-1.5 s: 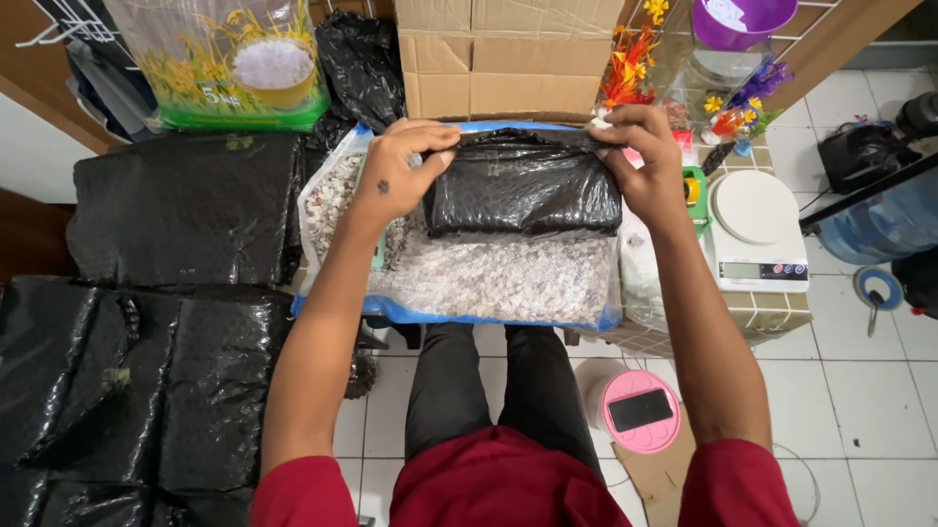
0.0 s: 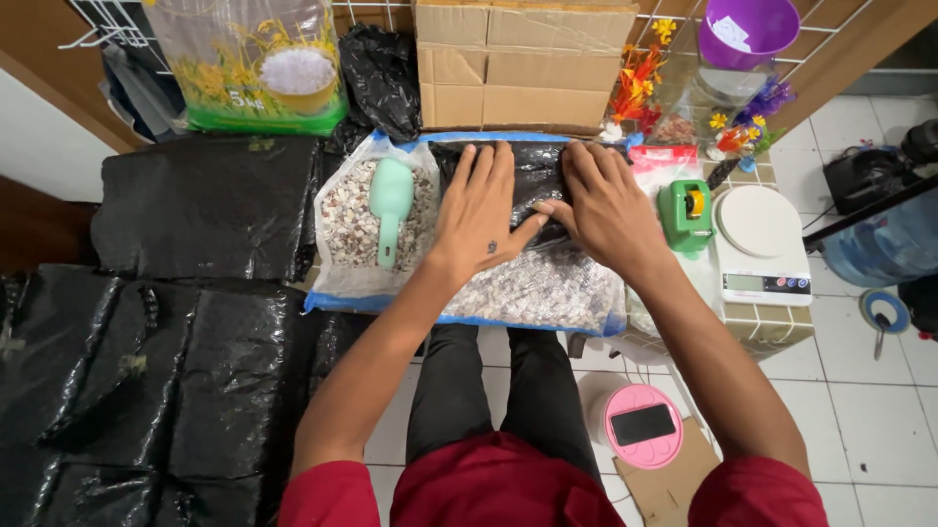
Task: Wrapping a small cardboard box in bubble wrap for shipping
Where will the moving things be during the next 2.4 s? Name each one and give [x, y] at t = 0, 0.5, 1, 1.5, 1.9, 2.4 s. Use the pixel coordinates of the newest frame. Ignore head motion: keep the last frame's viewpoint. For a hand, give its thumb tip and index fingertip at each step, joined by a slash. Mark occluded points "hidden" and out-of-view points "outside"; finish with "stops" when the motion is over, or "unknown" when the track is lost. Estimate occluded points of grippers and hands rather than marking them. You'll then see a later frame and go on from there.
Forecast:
left hand: [548, 221]/[508, 157] [555, 245]/[522, 160] [553, 250]/[529, 158] stops
right hand: [539, 205]/[564, 157] [548, 210]/[565, 155] [583, 216]/[594, 177] [544, 373]/[504, 312] [676, 402]/[663, 360] [702, 217]/[711, 227]

